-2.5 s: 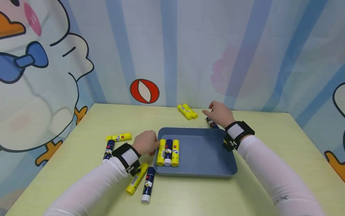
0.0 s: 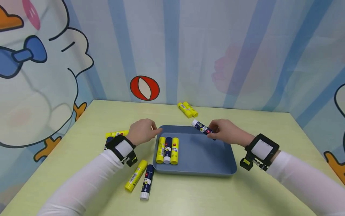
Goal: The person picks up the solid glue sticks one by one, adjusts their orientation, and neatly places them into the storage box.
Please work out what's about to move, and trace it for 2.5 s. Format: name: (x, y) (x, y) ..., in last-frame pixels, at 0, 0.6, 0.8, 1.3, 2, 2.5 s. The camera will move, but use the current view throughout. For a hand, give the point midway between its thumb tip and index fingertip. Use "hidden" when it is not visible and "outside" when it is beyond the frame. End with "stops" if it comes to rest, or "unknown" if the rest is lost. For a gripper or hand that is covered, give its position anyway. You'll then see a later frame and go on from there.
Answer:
navy glue stick with white base: (204, 129) (195, 138) (193, 140) (191, 137) (191, 127) (191, 130)
left hand: (160, 132) (182, 130) (184, 135) (182, 138) (185, 132) (182, 134)
right hand: (205, 132) (197, 139) (195, 140) (193, 136) (196, 119) (195, 121)

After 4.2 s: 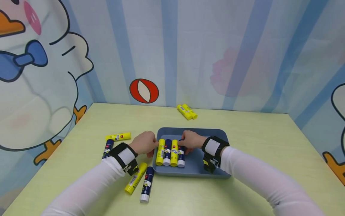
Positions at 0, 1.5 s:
right hand: (179, 140) (188, 115)

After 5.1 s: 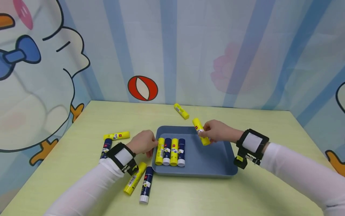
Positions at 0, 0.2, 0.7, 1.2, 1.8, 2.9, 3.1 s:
yellow glue stick: (201, 131) (200, 139) (196, 152) (192, 153) (189, 153) stops
right hand: (199, 133) (197, 140) (193, 152) (188, 152) (186, 147) (185, 111) (184, 109)

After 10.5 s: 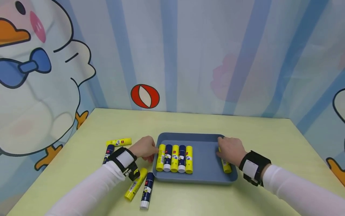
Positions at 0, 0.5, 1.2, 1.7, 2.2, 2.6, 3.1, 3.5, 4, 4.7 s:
yellow glue stick: (136, 184) (136, 184) (136, 184) (136, 184) (134, 183) (131, 176) (179, 154) (210, 152) (214, 155) (216, 158)
left hand: (159, 151) (158, 151) (158, 148) (143, 162) (142, 175) (140, 166) (181, 147) (208, 149) (212, 148) (213, 144)
right hand: (216, 148) (220, 143) (224, 152) stops

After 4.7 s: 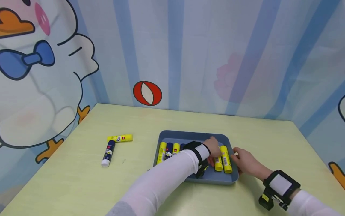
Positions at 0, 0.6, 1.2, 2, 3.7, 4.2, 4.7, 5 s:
navy glue stick with white base: (147, 188) (147, 188) (147, 188) (144, 186) (202, 159) (208, 156) (210, 157) (212, 158)
left hand: (214, 144) (214, 140) (171, 138) (149, 174) (201, 153) (207, 144) stops

